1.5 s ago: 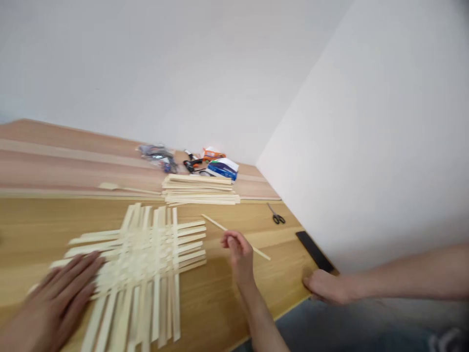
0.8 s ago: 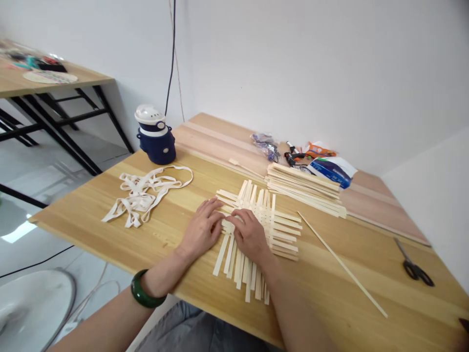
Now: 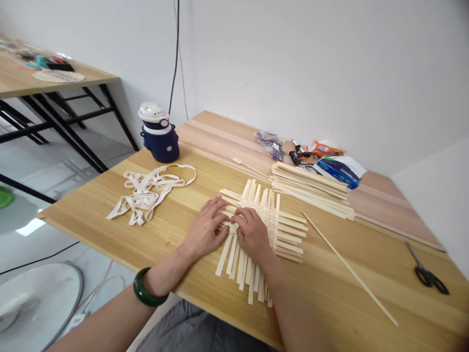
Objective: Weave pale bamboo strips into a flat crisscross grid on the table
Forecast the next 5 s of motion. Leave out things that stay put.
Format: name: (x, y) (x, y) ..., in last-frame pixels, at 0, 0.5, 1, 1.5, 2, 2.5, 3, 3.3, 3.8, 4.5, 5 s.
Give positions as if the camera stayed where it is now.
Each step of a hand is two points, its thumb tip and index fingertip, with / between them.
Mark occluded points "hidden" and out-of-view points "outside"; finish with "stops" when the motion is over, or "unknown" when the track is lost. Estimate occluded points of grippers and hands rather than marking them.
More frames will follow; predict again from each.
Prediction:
right hand: (243, 227)/(230, 222) (244, 225)/(231, 223) (268, 218)/(272, 200) (264, 218)/(269, 202) (267, 215)/(270, 204) (267, 215)/(271, 204) (268, 214)/(268, 207) (266, 213)/(270, 204) stops

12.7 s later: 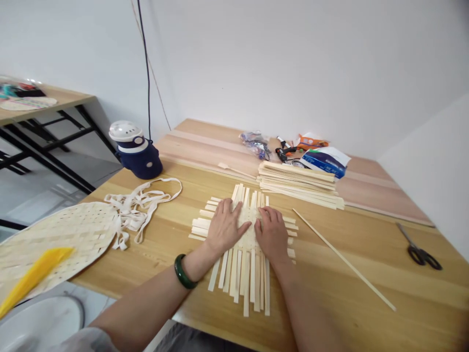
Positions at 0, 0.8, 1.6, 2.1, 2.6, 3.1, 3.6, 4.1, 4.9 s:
round woven fan with yellow tassel: (55, 246) (55, 246) (55, 246) (125, 223) (177, 174) (203, 41) hidden hidden (201, 143)
left hand: (249, 222)/(241, 203) (253, 224)/(240, 207) (160, 237)/(156, 217) (79, 285)/(87, 270) (152, 242)/(154, 222) (216, 96)/(211, 84) unknown

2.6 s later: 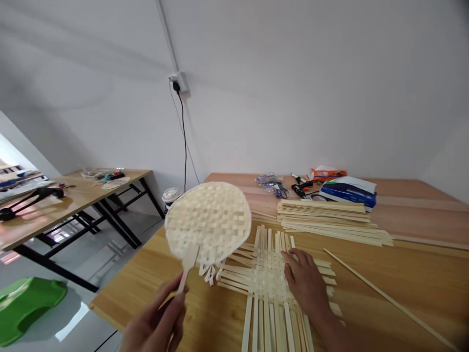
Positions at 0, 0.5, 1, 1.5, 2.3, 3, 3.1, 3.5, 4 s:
round woven fan with yellow tassel: (208, 223) (219, 139) hidden hidden (224, 192) stops
left hand: (194, 279)/(193, 265) (230, 165)/(226, 160) unknown
right hand: (289, 262)/(282, 253) (290, 262)/(282, 253) (290, 262)/(282, 251) (290, 261)/(282, 250) (289, 261)/(284, 252) (290, 267)/(288, 262) stops

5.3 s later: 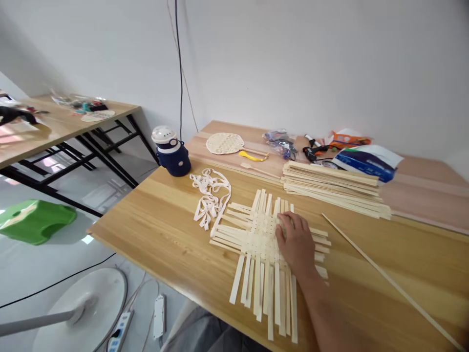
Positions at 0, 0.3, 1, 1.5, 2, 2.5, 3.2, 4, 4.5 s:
right hand: (280, 225)/(278, 215) (281, 225)/(278, 217) (281, 226)/(277, 217) (281, 224)/(277, 216) (282, 225)/(278, 215) (356, 248)/(349, 236) (302, 272)/(295, 255) (307, 290)/(307, 282) (299, 306)/(300, 278)

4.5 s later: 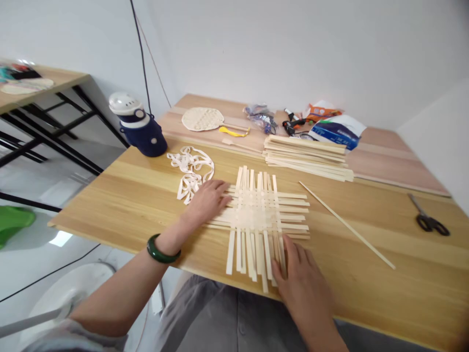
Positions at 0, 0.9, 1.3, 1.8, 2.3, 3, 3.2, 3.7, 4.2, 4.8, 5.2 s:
left hand: (229, 196)/(231, 187) (232, 199)/(234, 189) (238, 211)/(241, 206) (233, 225)/(237, 219) (252, 207)/(250, 187) (254, 194)/(252, 179) (257, 195)/(255, 180) (258, 196)/(255, 183) (259, 195)/(255, 185) (253, 195)/(255, 183) (252, 195)/(253, 185)
right hand: (280, 257)/(281, 235) (307, 221)/(303, 207) (286, 223)/(299, 205) (282, 219)/(282, 201) (269, 209)/(274, 197) (272, 197)/(274, 186) (272, 196)/(273, 185) (271, 196)/(272, 187) (271, 195)/(272, 188) (276, 200)/(273, 186) (276, 201)/(272, 189)

